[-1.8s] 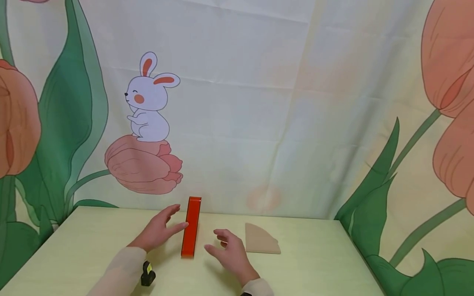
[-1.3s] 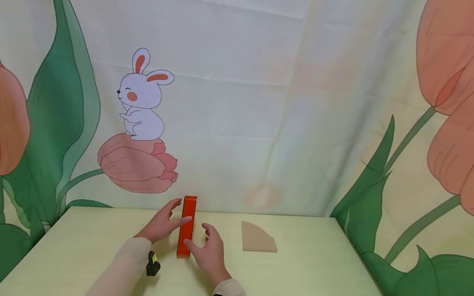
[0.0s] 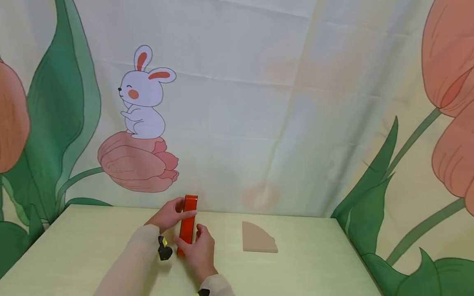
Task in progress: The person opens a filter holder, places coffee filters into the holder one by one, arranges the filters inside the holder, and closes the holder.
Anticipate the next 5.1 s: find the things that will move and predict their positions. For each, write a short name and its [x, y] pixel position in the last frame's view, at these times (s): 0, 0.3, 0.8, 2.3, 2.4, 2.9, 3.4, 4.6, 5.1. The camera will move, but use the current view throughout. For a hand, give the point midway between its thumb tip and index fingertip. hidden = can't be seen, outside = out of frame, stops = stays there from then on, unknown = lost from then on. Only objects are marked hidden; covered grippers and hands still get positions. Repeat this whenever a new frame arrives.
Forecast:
orange filter holder with hinged lid: [187, 226] [188, 226] [189, 227] [200, 239] [201, 240] [207, 249] [209, 259] [198, 274] [197, 273]
left hand: [194, 199] [195, 200] [195, 200] [196, 214] [196, 216] [197, 228] [199, 243] [193, 256] [193, 256]
right hand: [188, 221] [186, 221] [184, 223] [200, 234] [201, 235] [210, 243] [213, 252] [202, 264] [201, 264]

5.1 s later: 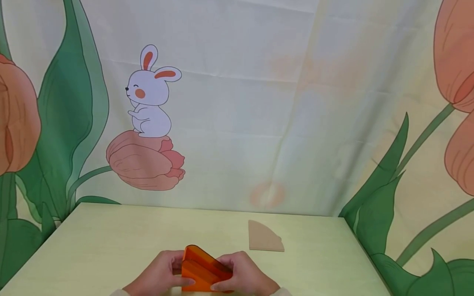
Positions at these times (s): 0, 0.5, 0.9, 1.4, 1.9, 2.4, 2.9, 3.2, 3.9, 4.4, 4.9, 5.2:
right hand: [207, 262] [206, 262] [198, 247] [183, 241] [197, 237] [227, 234] [248, 238] [252, 240] [255, 243] [256, 244] [259, 218] [257, 216]

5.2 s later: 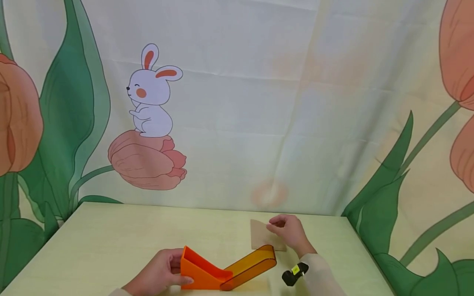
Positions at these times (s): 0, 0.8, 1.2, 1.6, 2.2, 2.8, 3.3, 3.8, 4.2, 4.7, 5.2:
brown paper coffee filter: [264, 235] [264, 235] [264, 235] [264, 235] [264, 235] [264, 235] [256, 233] stops

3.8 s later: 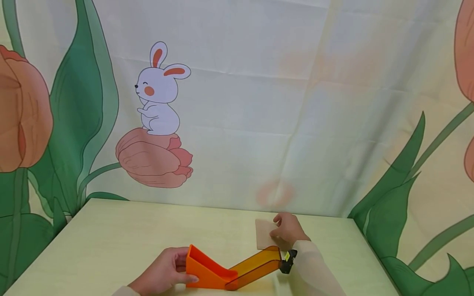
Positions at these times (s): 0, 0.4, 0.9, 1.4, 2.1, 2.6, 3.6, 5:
brown paper coffee filter: [265, 234] [265, 234] [265, 233] [268, 232] [271, 230] [269, 227] [256, 226] [222, 249]
right hand: [263, 219] [263, 220] [263, 221] [264, 219] [265, 215] [262, 214] [253, 214] [222, 233]

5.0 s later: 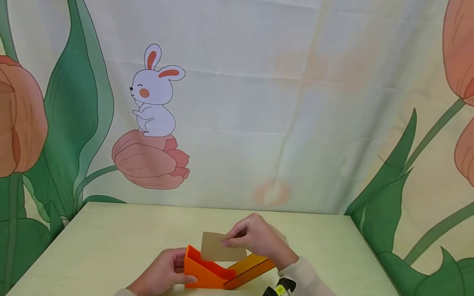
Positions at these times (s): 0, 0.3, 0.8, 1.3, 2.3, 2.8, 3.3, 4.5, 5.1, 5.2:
brown paper coffee filter: [220, 248] [215, 256] [210, 262] stops
right hand: [219, 232] [215, 239] [210, 246] [208, 250] [205, 258] [204, 259] [206, 254] [208, 254] [209, 252] [211, 250]

